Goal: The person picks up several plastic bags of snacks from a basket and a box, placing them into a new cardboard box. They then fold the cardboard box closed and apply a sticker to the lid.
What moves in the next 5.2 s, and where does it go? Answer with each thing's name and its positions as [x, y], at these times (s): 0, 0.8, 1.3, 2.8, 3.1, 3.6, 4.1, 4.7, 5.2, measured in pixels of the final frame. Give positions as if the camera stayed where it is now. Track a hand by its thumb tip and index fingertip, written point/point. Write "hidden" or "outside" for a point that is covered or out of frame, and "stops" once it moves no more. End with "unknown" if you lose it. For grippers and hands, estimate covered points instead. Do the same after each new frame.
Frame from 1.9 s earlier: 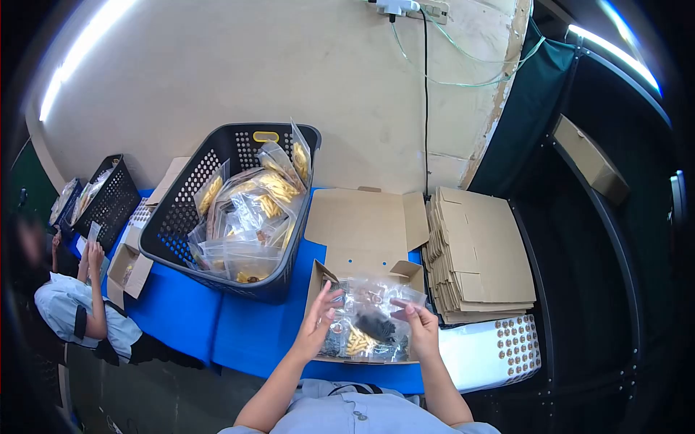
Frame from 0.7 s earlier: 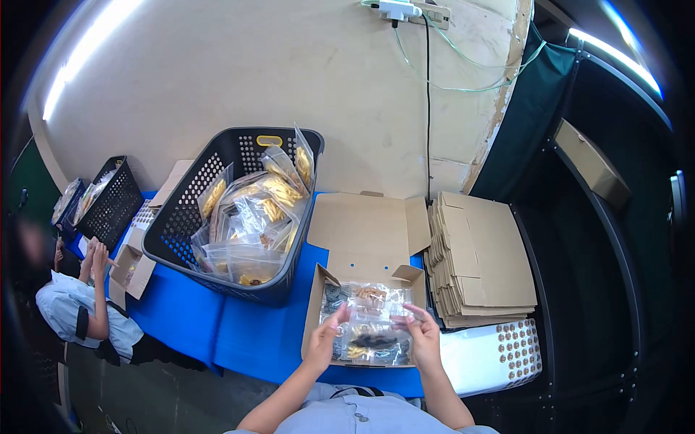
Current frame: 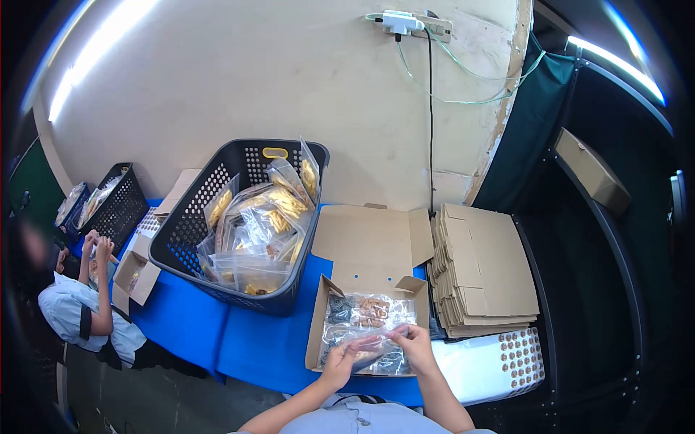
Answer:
clear bag of dark snacks: [369, 349] [371, 344] [379, 337] [391, 302] [376, 310] [278, 296] stops
left hand: [360, 344]/[372, 338] [362, 347]/[365, 333] [361, 348]/[359, 332] [215, 272]/[220, 260] [220, 274]/[228, 274] [227, 279]/[248, 284] [215, 226]/[225, 221] [218, 258]/[227, 239] [220, 244]/[221, 235]
right hand: [387, 337]/[389, 329] [378, 333]/[401, 304] [420, 315]/[419, 315] [394, 317]/[395, 300] [377, 331]/[380, 312] [238, 211]/[231, 195] [264, 239]/[254, 220] [292, 199]/[298, 187] [289, 218]/[293, 209]

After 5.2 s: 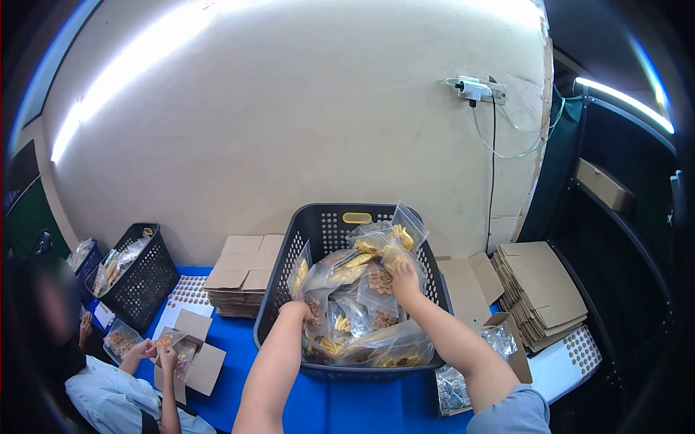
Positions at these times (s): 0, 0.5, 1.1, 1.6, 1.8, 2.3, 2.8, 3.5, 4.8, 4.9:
clear bag of brown square snacks: [378, 283] [376, 276] [383, 259] [374, 269] [402, 307] [523, 337] [507, 385] [510, 380] [486, 368] [487, 369]
left hand: [307, 320]/[303, 309] [336, 284]/[342, 271] [345, 296]/[341, 281] [368, 294]/[367, 281] [398, 344]/[391, 320] [473, 377]/[473, 365] [505, 386]/[501, 382] [509, 383]/[500, 379] [484, 374]/[480, 370] [479, 375]/[476, 370]
right hand: [397, 283]/[398, 274] [392, 288]/[390, 287] [403, 237]/[399, 239] [422, 261]/[409, 245] [436, 341]/[425, 335] [539, 337]/[530, 338] [523, 385]/[512, 387] [519, 381]/[511, 382] [498, 369]/[489, 369] [501, 372]/[491, 368]

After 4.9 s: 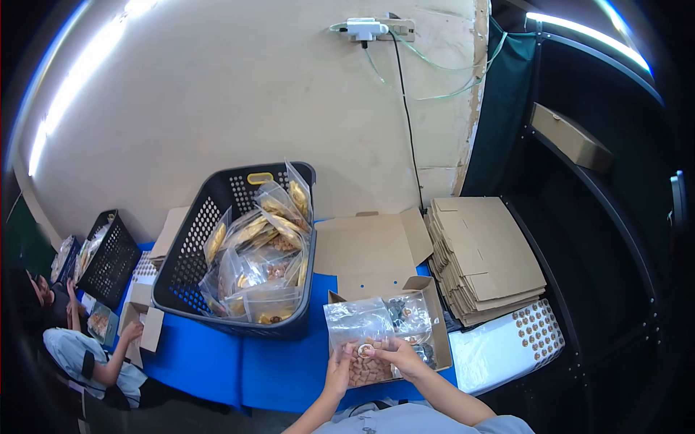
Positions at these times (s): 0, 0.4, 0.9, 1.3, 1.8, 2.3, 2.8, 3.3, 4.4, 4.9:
clear bag of brown square snacks: [362, 344] [382, 364] [374, 361] [378, 339] [372, 360] [384, 335] [381, 348] [383, 335] [379, 328] [371, 358]
left hand: [351, 349]/[354, 342] [383, 384]/[378, 352] [352, 345]/[364, 347] [385, 379]/[364, 330] [363, 363]/[367, 353] [363, 361]/[366, 333] [376, 354]/[380, 348] [326, 338]/[339, 323] [372, 361]/[362, 332] [345, 364]/[359, 348]
right hand: [372, 352]/[368, 344] [402, 330]/[395, 329] [391, 345]/[378, 344] [380, 360]/[369, 337] [387, 346]/[385, 343] [405, 330]/[393, 325] [383, 341]/[403, 304] [407, 326]/[392, 323] [373, 352]/[365, 339] [387, 340]/[381, 344]

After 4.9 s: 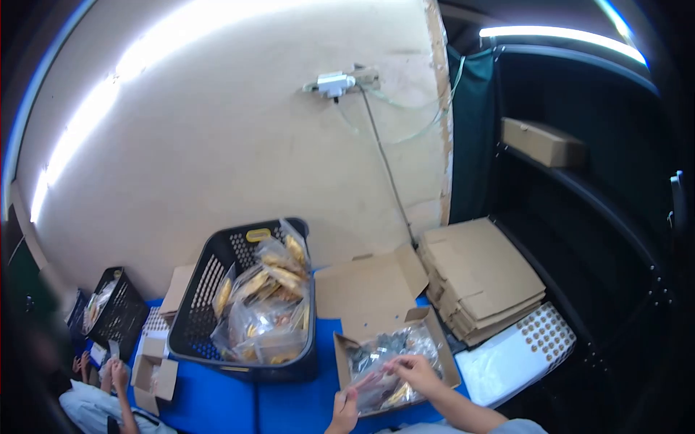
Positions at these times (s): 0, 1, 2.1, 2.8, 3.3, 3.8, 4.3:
clear bag of brown square snacks: [376, 384] [385, 368] [379, 381] [369, 371] [379, 380] [381, 376] [386, 382]
left hand: [352, 391]/[364, 377] [384, 393]/[368, 369] [372, 380]/[376, 369] [393, 403]/[363, 361] [373, 383]/[380, 378] [381, 389]/[383, 377] [383, 386]/[385, 381]
right hand: [387, 366]/[383, 370] [400, 356]/[393, 358] [386, 372]/[393, 369] [373, 387]/[367, 365] [382, 378]/[385, 364] [402, 356]/[387, 363] [395, 381]/[397, 370]

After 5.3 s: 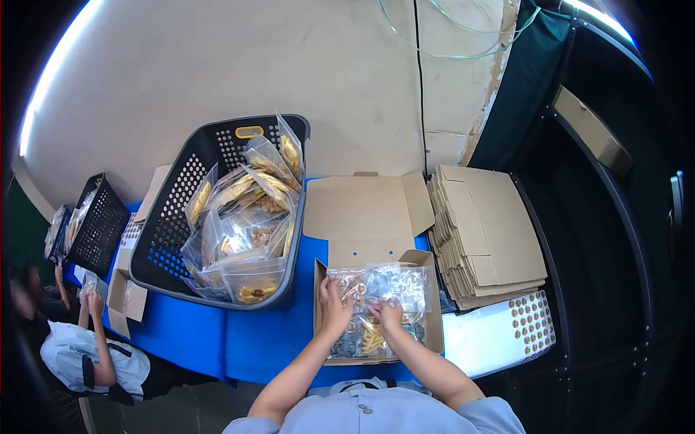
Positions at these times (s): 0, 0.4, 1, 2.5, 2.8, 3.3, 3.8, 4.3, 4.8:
clear bag of brown square snacks: [358, 288] [361, 300] [357, 289] [341, 302] stops
clear bag of yellow stick snacks: [256, 282] [256, 282] [256, 282] [247, 260] [240, 259] [295, 245] [406, 266] [391, 304] [363, 332]
clear bag of yellow stick snacks: hidden hidden hidden [244, 233] [236, 225] [237, 245] stops
left hand: [349, 297]/[336, 279] [366, 323]/[353, 299] [357, 317]/[350, 298] [192, 253]/[189, 248] [180, 257]/[179, 255] [213, 310]/[202, 253] [326, 319]/[327, 296] [344, 321]/[349, 315] [364, 341]/[360, 324]
right hand: [379, 301]/[388, 295] [388, 313]/[396, 304] [380, 303]/[397, 296] [271, 264]/[278, 242] [270, 256]/[275, 246] [334, 264]/[336, 256] [412, 302]/[406, 293] [402, 319]/[396, 326] [373, 338]/[371, 332]

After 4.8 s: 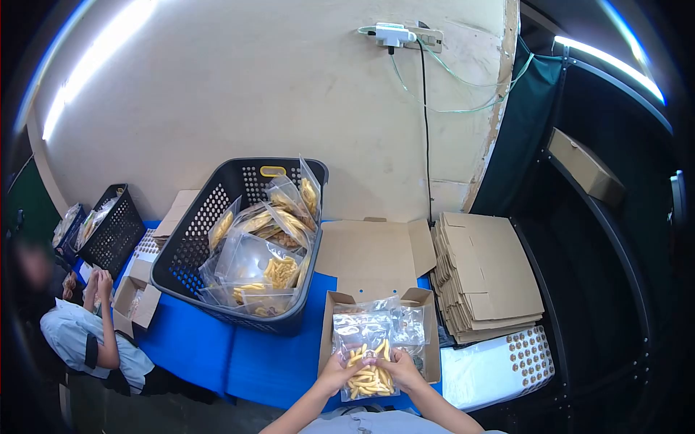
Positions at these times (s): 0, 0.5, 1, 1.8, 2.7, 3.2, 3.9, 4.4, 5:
clear bag of yellow stick snacks: [365, 358] [365, 357] [363, 358] [371, 366] [367, 361] [374, 337] [375, 350] [369, 354] [375, 351]
left hand: [366, 361]/[363, 347] [371, 367]/[358, 351] [363, 366]/[355, 350] [349, 356]/[358, 350] [353, 367]/[357, 361] [368, 377]/[359, 345] [347, 360]/[354, 355] [372, 370]/[365, 348] [333, 354]/[338, 337]
right hand: [373, 359]/[372, 355] [375, 357]/[371, 358] [373, 363]/[372, 356] [388, 350]/[371, 353] [376, 355]/[375, 355] [372, 368]/[366, 348] [400, 340]/[391, 340] [367, 358]/[375, 342] [399, 339]/[384, 339]

